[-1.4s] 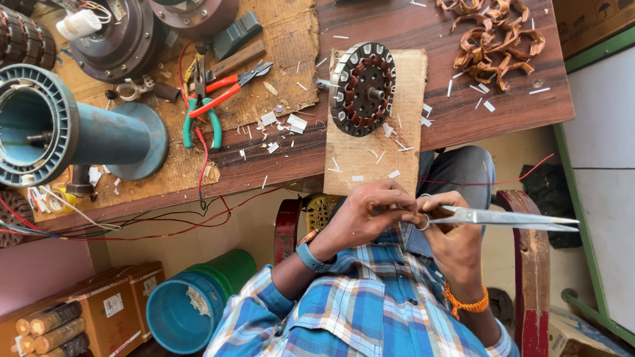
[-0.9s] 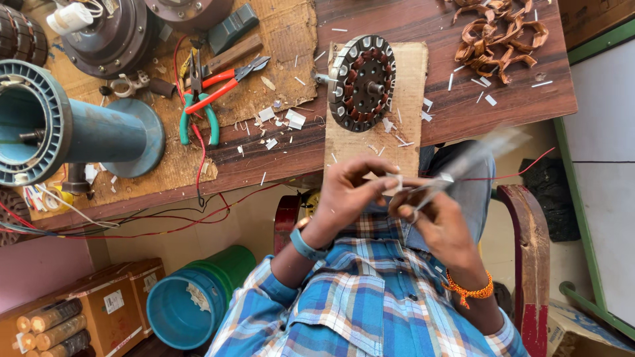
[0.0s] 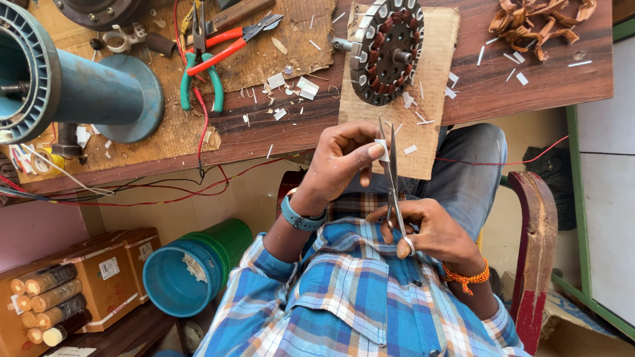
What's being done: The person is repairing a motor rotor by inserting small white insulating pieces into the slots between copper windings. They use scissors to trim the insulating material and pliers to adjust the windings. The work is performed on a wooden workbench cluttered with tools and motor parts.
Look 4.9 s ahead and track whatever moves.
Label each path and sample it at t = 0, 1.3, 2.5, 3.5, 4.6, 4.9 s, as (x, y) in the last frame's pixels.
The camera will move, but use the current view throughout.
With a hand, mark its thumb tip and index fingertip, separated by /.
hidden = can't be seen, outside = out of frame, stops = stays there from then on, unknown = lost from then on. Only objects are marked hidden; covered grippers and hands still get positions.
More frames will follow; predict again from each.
metal scissors: (392, 180) (451, 53) (441, 73) stops
small white insulating piece: (382, 150) (383, 147) (410, 153) (412, 152) (415, 140) (411, 152)
left hand: (378, 148)/(387, 140) (379, 153)/(375, 124) (407, 157)/(407, 154) (379, 145)/(380, 143) (401, 161)/(399, 132) (406, 167)/(406, 152)
right hand: (393, 259)/(372, 220) (458, 116)/(460, 98) (418, 150)/(423, 147) (422, 160)/(422, 156) (426, 149)/(427, 145) (420, 160)/(422, 153)

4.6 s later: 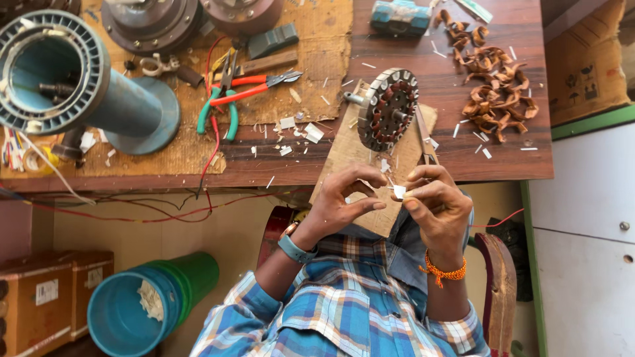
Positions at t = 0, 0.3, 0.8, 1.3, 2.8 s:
small white insulating piece: (399, 191) (395, 201) (398, 174) (453, 163) (449, 103)
round motor rotor with copper windings: (388, 109) (388, 109) (388, 109) (383, 118) (410, 123)
left hand: (386, 208)/(386, 182) (389, 214)/(391, 200) (368, 168)/(362, 155) (372, 138)/(358, 106) (405, 130)/(399, 88)
right hand: (408, 200)/(408, 197) (402, 209)/(404, 203) (407, 181)/(408, 177) (461, 172)/(461, 168) (453, 111)/(454, 105)

